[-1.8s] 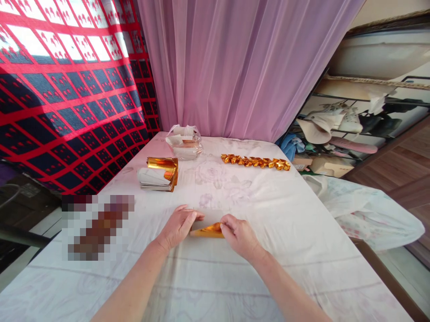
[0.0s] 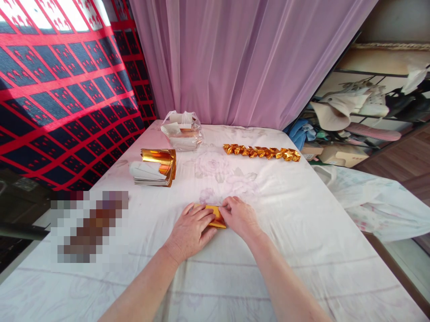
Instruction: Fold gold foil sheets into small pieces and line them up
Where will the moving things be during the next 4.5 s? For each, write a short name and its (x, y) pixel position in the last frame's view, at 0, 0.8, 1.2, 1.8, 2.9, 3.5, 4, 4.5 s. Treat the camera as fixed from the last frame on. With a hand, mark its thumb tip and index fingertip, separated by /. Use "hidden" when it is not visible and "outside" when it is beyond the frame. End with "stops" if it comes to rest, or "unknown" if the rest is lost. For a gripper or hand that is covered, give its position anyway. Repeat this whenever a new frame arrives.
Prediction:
left hand: (215, 230)/(217, 220) (214, 229)/(217, 218) (214, 228)/(217, 219) (213, 227)/(216, 219) (201, 212)/(204, 199) (202, 210)/(203, 209) (204, 209)/(204, 213) (205, 209)/(204, 214)
right hand: (222, 207)/(223, 208) (221, 208)/(220, 209) (222, 207)/(219, 206) (222, 206)/(217, 207) (221, 207)/(215, 208) (221, 207)/(214, 201) (220, 208)/(217, 208) (221, 206)/(219, 210)

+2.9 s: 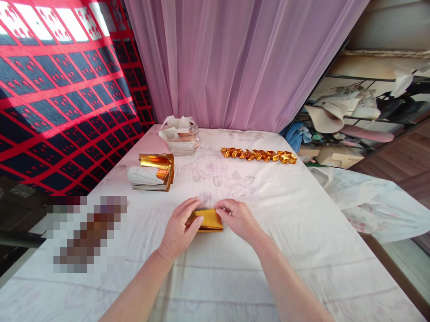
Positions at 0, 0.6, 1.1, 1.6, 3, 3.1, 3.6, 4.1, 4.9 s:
gold foil sheet with white backing: (207, 219) (208, 220) (208, 220) (210, 221) (216, 215) (216, 214) (215, 214) (215, 216) (209, 221)
left hand: (199, 216)/(202, 203) (200, 214)/(201, 213) (201, 213)/(201, 217) (202, 213)/(201, 218) (197, 212)/(197, 216) (196, 211)/(197, 215) (195, 210)/(195, 214) (194, 211)/(196, 215) (190, 214)/(191, 218)
right hand: (219, 210)/(213, 211) (218, 211)/(212, 204) (217, 212)/(214, 212) (218, 210)/(217, 214) (228, 203)/(227, 207) (229, 202)/(228, 206) (229, 202)/(229, 207) (228, 203)/(229, 208) (222, 209)/(221, 214)

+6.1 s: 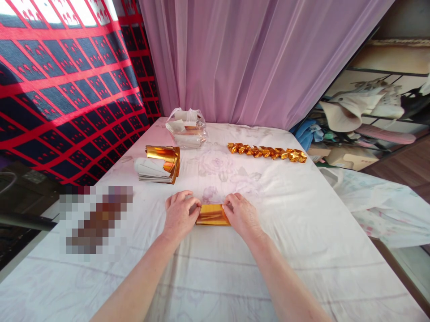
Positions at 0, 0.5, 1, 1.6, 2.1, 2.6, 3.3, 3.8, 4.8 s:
left hand: (195, 207)/(199, 207) (196, 210)/(203, 209) (199, 217)/(202, 209) (201, 221)/(202, 210) stops
right hand: (227, 206)/(224, 205) (226, 210)/(219, 212) (222, 216)/(219, 214) (221, 225)/(219, 215) (227, 227)/(217, 215) (235, 225)/(220, 217) (218, 219)/(212, 221) (212, 222)/(212, 224) (229, 226)/(223, 223)

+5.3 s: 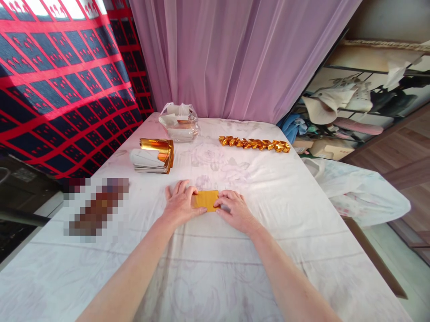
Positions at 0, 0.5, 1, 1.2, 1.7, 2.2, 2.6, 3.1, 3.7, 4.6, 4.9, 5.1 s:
left hand: (203, 209)/(197, 195) (195, 210)/(194, 195) (189, 210)/(194, 193) (189, 210)/(194, 193) (186, 211)/(193, 193) (188, 207)/(194, 196) (194, 212)/(195, 197) (193, 212)/(196, 197) (193, 212)/(196, 197) (191, 212)/(196, 197) (181, 209)/(195, 196) (189, 205)/(195, 197)
right hand: (218, 209)/(214, 207) (217, 208)/(213, 206) (217, 207)/(213, 204) (217, 206)/(212, 203) (216, 207)/(212, 205) (218, 210)/(212, 207) (214, 211)/(209, 201) (217, 231)/(212, 211) (201, 213)/(202, 196) (213, 230)/(208, 214) (221, 219)/(214, 215) (219, 215)/(214, 215)

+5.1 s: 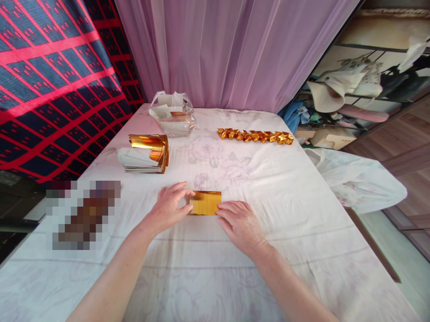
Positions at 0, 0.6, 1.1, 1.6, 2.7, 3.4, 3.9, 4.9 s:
left hand: (188, 206)/(194, 197) (199, 213)/(198, 214) (199, 214)/(197, 213) (198, 210)/(196, 213) (192, 206)/(189, 212) stops
right hand: (219, 216)/(214, 216) (218, 213)/(215, 213) (216, 213)/(214, 212) (219, 210)/(217, 210) (219, 205)/(223, 212) stops

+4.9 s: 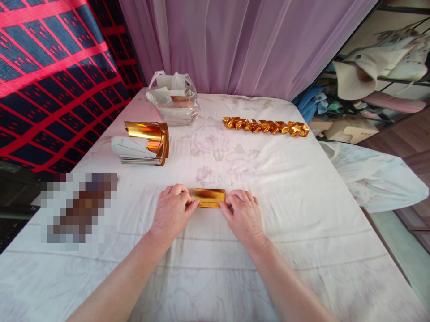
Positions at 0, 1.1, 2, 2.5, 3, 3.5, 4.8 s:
right hand: (223, 200)/(227, 208) (224, 201)/(223, 202) (227, 205)/(220, 206) (222, 204)/(220, 206) (227, 205)/(220, 205) (220, 203)/(221, 205) (219, 204)/(213, 205)

